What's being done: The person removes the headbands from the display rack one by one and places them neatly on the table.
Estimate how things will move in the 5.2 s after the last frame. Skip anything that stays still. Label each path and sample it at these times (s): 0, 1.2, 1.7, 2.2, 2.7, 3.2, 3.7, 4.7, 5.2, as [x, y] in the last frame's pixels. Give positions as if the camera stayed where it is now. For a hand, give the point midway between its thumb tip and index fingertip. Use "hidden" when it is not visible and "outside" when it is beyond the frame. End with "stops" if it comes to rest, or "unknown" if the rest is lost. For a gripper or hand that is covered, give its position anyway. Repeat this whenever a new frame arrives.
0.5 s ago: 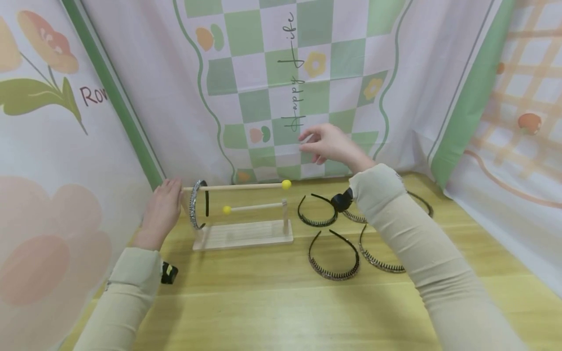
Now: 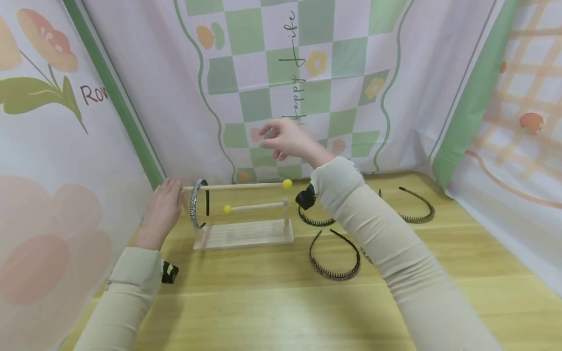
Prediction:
silver rhinestone headband: [196, 203] [196, 203] [195, 203] [194, 206] [205, 208] [215, 194] [230, 181] [275, 167] [305, 171]
right hand: [271, 140] [217, 165] [204, 187] [202, 196] [209, 196] [218, 183] [237, 168] [288, 155] [320, 158]

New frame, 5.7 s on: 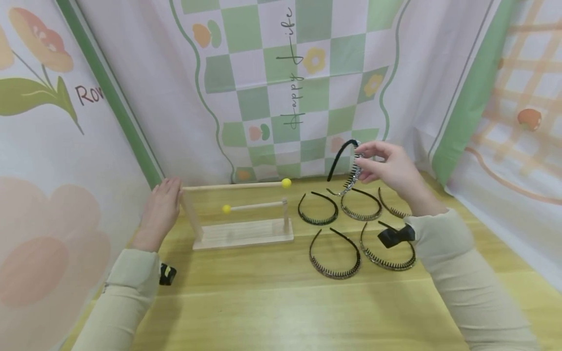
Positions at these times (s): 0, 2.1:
silver rhinestone headband: [347, 170] [441, 233]
right hand: [366, 157] [466, 232]

